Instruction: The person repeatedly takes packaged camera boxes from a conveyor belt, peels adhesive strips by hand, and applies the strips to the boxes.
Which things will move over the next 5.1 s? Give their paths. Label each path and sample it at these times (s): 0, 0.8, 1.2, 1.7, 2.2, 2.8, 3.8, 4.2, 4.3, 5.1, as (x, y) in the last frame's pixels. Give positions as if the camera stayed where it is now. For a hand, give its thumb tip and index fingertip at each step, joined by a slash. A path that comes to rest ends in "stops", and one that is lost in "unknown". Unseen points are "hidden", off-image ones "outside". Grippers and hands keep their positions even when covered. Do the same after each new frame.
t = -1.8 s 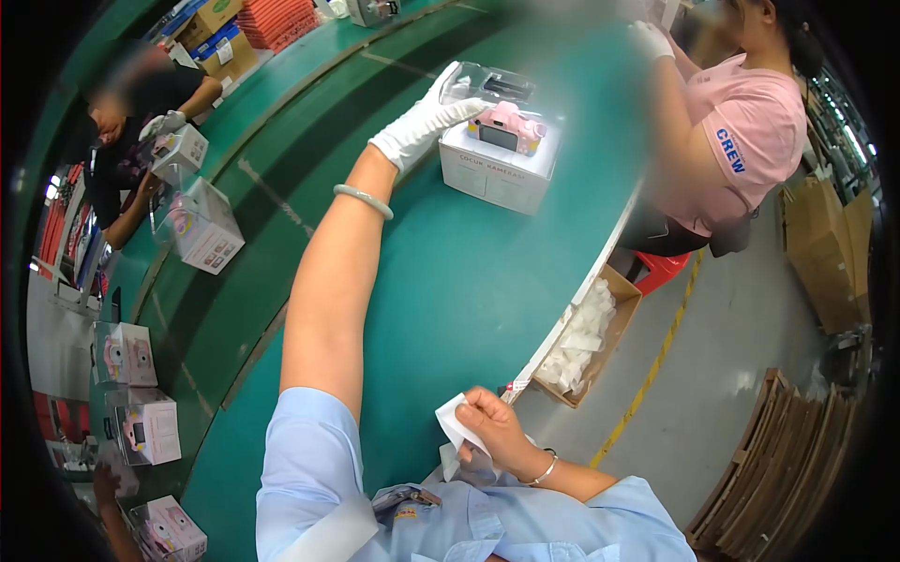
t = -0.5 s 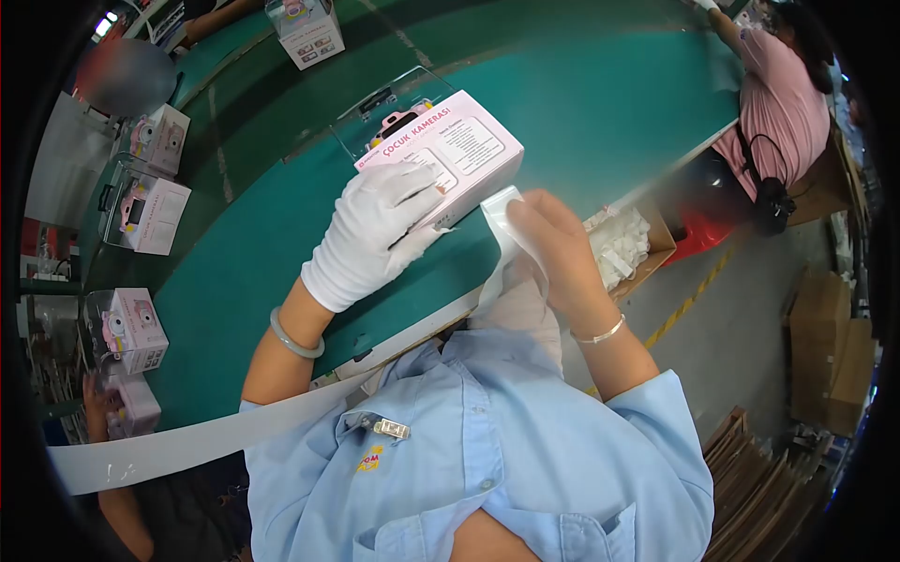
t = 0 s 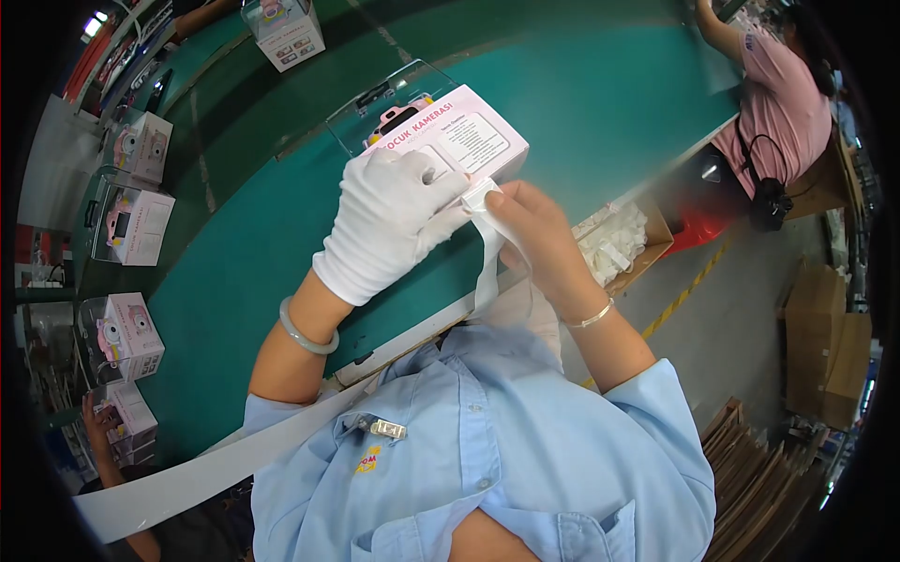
pink toy camera box with clear lid: (433, 146) (445, 135) (455, 141) (501, 128) outside outside stops
long white adhesive backing strip: (481, 200) (475, 235) (521, 222) (537, 194) (541, 160) (534, 129) (550, 169) (564, 171) (567, 172) (579, 141)
left hand: (456, 211)/(453, 186) (486, 178)/(461, 160) (397, 131)/(369, 107) (439, 86)/(422, 77) outside (483, 125)/(496, 91) (535, 173)/(542, 159) (555, 185)/(559, 175) (557, 187)/(561, 178) (569, 147)/(564, 157)
right hand: (493, 195)/(489, 211) (474, 231)/(487, 241) (524, 213)/(525, 227) (536, 183)/(537, 190) (544, 151)/(540, 159) (544, 122)/(532, 134) (569, 166)/(555, 164) (579, 162)/(571, 165) (583, 159)/(575, 164) (595, 147)/(577, 145)

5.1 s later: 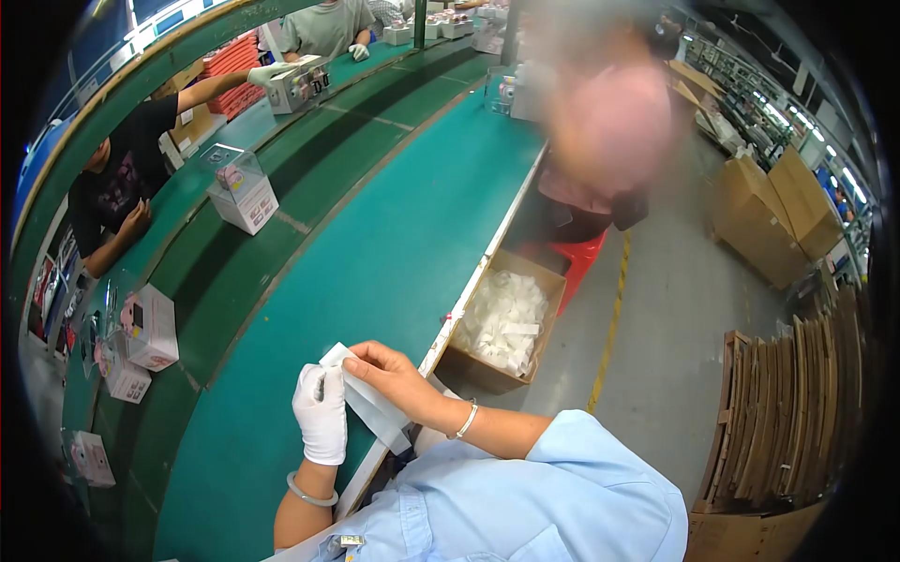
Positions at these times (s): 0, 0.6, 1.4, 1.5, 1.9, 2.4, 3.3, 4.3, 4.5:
long white adhesive backing strip: (339, 360) (335, 354) (360, 309) (357, 301) (359, 300) (356, 304) (351, 311) (396, 311) (434, 299)
left hand: (335, 371)/(338, 383) (330, 364)/(336, 377) (330, 348)/(345, 352) (323, 344)/(338, 349) (328, 342)/(341, 345) (334, 346)/(344, 347) (328, 350)/(338, 350) (337, 264)/(341, 255) (428, 185)/(434, 176)
right hand: (349, 363)/(341, 363) (346, 357)/(337, 351) (366, 305)/(361, 314) (364, 299)/(361, 312) (366, 295)/(363, 307) unknown

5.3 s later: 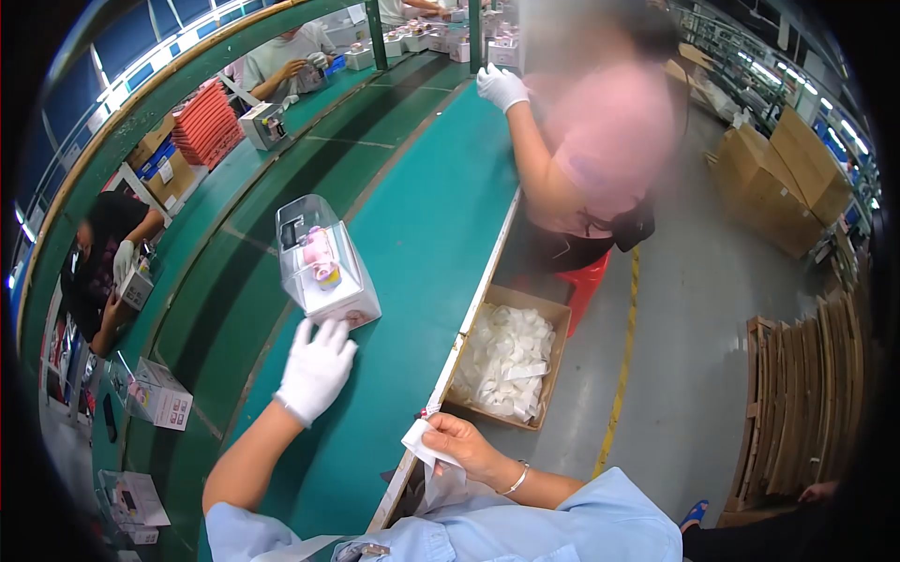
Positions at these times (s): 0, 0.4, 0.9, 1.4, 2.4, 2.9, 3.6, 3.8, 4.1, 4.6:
pink toy camera box with clear lid: (328, 267) (325, 266) (311, 251) (290, 355) (276, 438) (275, 434) (284, 419) (285, 417) (287, 419) (296, 424)
long white adhesive backing strip: (420, 440) (418, 448) (421, 453) (420, 441) (317, 463) (318, 455) (334, 463) (344, 466) (356, 464) (355, 422)
left hand: (346, 357)/(347, 339) (374, 317)/(296, 303) (340, 284)/(275, 284) (253, 375)/(268, 356) (301, 491)/(294, 475) (304, 488)/(293, 470) (311, 443)/(300, 443) (315, 440)/(301, 438) (320, 437)/(300, 439) (268, 440)/(246, 424)
right hand: (426, 433)/(419, 439) (424, 444)/(417, 449) (429, 451)/(422, 454) (426, 439)/(423, 443) (319, 461)/(320, 460) (320, 456)/(321, 452) (334, 457)/(342, 458) (341, 464)/(349, 465) (355, 464)/(362, 465) (355, 420)/(360, 423)

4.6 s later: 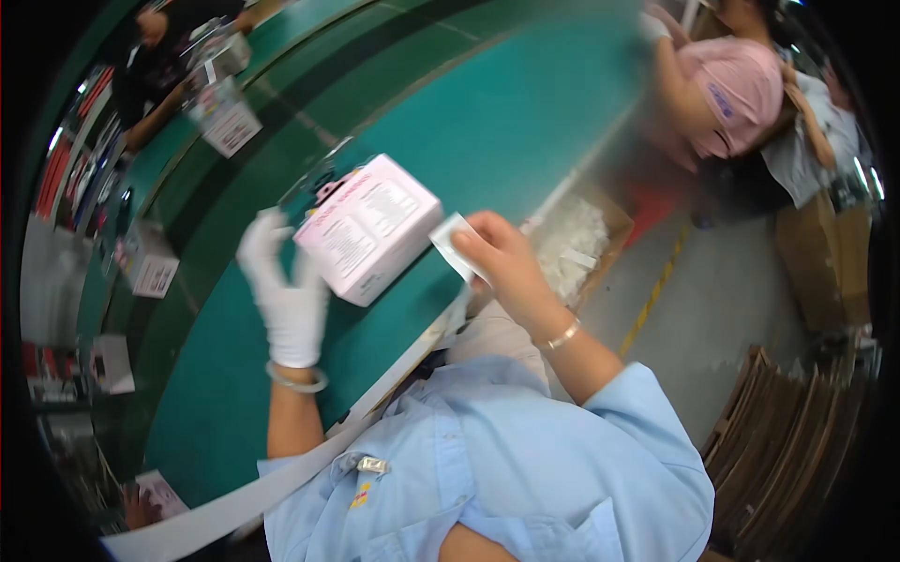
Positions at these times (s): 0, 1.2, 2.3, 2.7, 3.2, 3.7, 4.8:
pink toy camera box with clear lid: (363, 225) (391, 168) (272, 103) stops
long white adhesive backing strip: (451, 236) (491, 183) (424, 192) (438, 190) (471, 174) (485, 166) (509, 142)
left hand: (313, 242)/(287, 216) (333, 128)/(315, 111) (410, 207)/(414, 185) (417, 197)/(423, 178) (465, 185)/(467, 174) (484, 186)/(486, 181) (485, 166)/(486, 161)
right hand: (456, 232)/(454, 240) (494, 173)/(490, 179) (436, 188)/(431, 195) (456, 190)/(452, 196) (479, 169)/(472, 168) (488, 148)/(490, 161) (518, 138)/(512, 144)

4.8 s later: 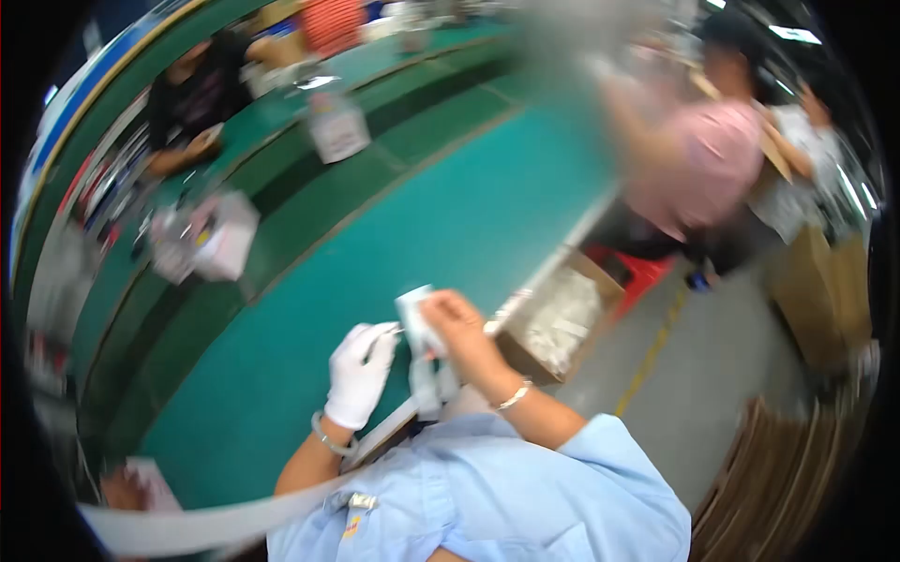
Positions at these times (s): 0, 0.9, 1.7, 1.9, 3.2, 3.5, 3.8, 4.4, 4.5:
long white adhesive backing strip: (416, 308) (392, 411) (435, 315) (406, 297) (441, 258) (441, 257) (445, 252) stops
right hand: (425, 304)/(421, 307) (418, 291)/(415, 298) (434, 282)/(432, 285) (425, 272)/(424, 279) (449, 260)/(445, 261) (445, 258)/(436, 265) (454, 251)/(445, 260) stops

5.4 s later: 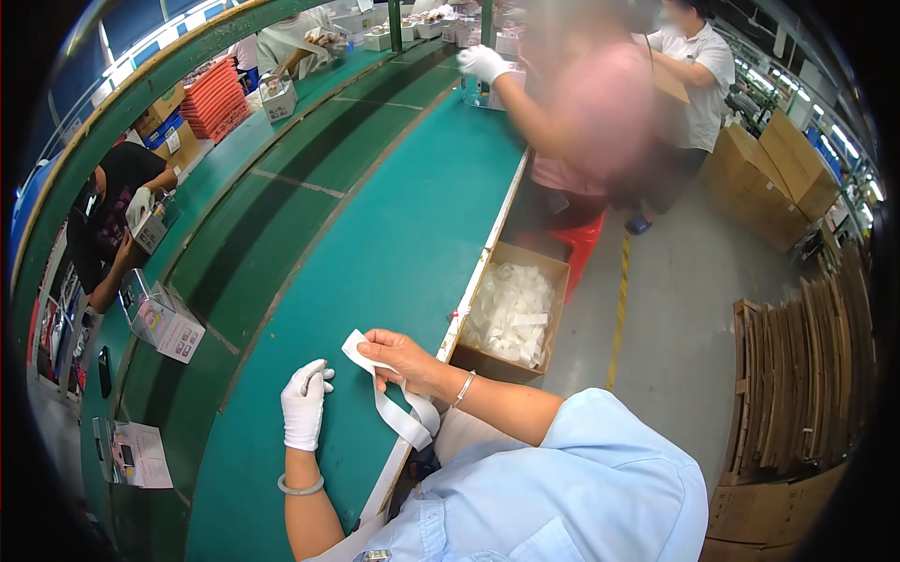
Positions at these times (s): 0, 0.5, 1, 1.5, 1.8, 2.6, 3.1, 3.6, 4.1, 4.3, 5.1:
long white adhesive backing strip: (356, 346) (361, 326) (372, 304) (382, 288) (388, 279) (394, 280) (390, 281) (389, 283) (392, 282) (394, 275) (400, 266)
left hand: (318, 376)/(322, 364) (322, 359)/(326, 346) (332, 339)/(336, 328) (341, 324)/(344, 313) (345, 314)/(348, 303) (345, 311)/(350, 300) (344, 311)/(346, 301) (346, 312)/(349, 305) (353, 306)/(355, 309) (355, 303)/(356, 298) (356, 286)/(357, 283)
right hand: (362, 341)/(361, 352) (367, 321)/(364, 332) (377, 300)/(375, 312) (388, 282)/(384, 295) (393, 274)/(388, 285) (397, 276)/(394, 283) (394, 278)/(389, 284) (393, 279)/(390, 286) (397, 279)/(391, 286) (400, 271)/(394, 278) (405, 261)/(401, 271)

